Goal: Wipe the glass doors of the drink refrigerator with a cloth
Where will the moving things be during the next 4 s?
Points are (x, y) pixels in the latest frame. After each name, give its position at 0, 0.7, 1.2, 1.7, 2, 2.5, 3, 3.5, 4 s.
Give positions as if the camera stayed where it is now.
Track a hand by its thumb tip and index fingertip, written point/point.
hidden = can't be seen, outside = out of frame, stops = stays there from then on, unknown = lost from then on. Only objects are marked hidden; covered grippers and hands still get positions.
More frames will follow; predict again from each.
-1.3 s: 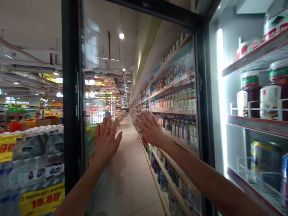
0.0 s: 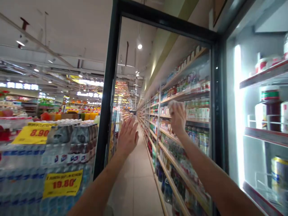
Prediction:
pale cleaning cloth: (176, 109) (162, 118) (144, 107) (142, 149) (130, 134) (149, 163) (149, 141) (144, 124) (150, 146)
black-framed glass refrigerator door: (161, 120) (159, 122) (161, 127) stops
left hand: (136, 133)/(138, 123) (158, 130)/(158, 117) (147, 122)/(149, 109) (138, 157)/(144, 145) (131, 151)/(137, 139) (142, 161)/(150, 153) (147, 151)/(153, 142) (147, 140)/(152, 130) (144, 146)/(151, 137)
right hand: (170, 115)/(168, 108) (164, 126)/(165, 114) (173, 128)/(175, 117) stops

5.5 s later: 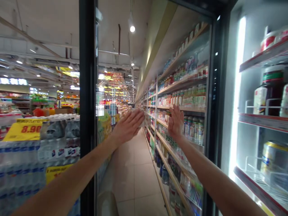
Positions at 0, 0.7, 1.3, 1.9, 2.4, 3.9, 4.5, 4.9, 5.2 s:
pale cleaning cloth: (140, 118) (152, 118) (174, 119) (178, 135) (163, 145) (185, 137) (167, 138) (165, 133) (173, 129)
left hand: (138, 123)/(144, 112) (153, 126)/(156, 115) (133, 121)/(131, 107) (140, 143)/(139, 133) (140, 143)/(140, 133) unknown
right hand: (170, 118)/(170, 107) (169, 118)/(169, 107) (172, 119)/(173, 110) (170, 137)/(174, 126) (163, 149)/(163, 139) (179, 139)/(181, 129) (169, 138)/(167, 128) (167, 134)/(164, 125) (177, 129)/(177, 119)

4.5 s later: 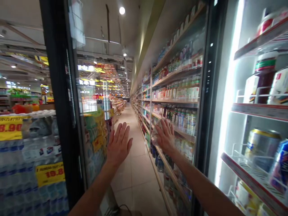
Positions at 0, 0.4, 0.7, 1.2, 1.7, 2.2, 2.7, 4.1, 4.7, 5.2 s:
pale cleaning cloth: (160, 131) (158, 126) (166, 122) (168, 111) (178, 102) (166, 96) (139, 100) (145, 103) (147, 122) (157, 134)
left hand: (131, 138)/(130, 127) (130, 137)/(129, 126) (130, 137)/(130, 126) (130, 137)/(129, 126) (130, 138)/(129, 126) (130, 138)/(129, 126) (130, 138)/(129, 127) (114, 119)/(107, 104) (113, 121)/(108, 106) unknown
right hand: (162, 131)/(159, 121) (160, 127)/(157, 117) (169, 122)/(170, 111) (167, 114)/(165, 104) (168, 105)/(171, 94) (162, 101)/(163, 89) (145, 100)/(140, 90) (144, 107)/(140, 97) (152, 121)/(150, 110) (157, 135)/(155, 125)

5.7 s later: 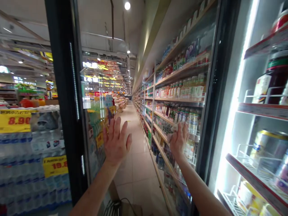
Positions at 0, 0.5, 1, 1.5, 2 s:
pale cleaning cloth: (177, 132) (171, 136) (157, 142) (176, 131) (171, 137)
black-framed glass refrigerator door: (144, 107) (144, 108) (145, 105) (146, 104) (151, 105)
right hand: (170, 137)/(173, 126) (167, 136)/(170, 126) (159, 141)/(158, 131) (169, 135)/(172, 125) (167, 138)/(170, 129)

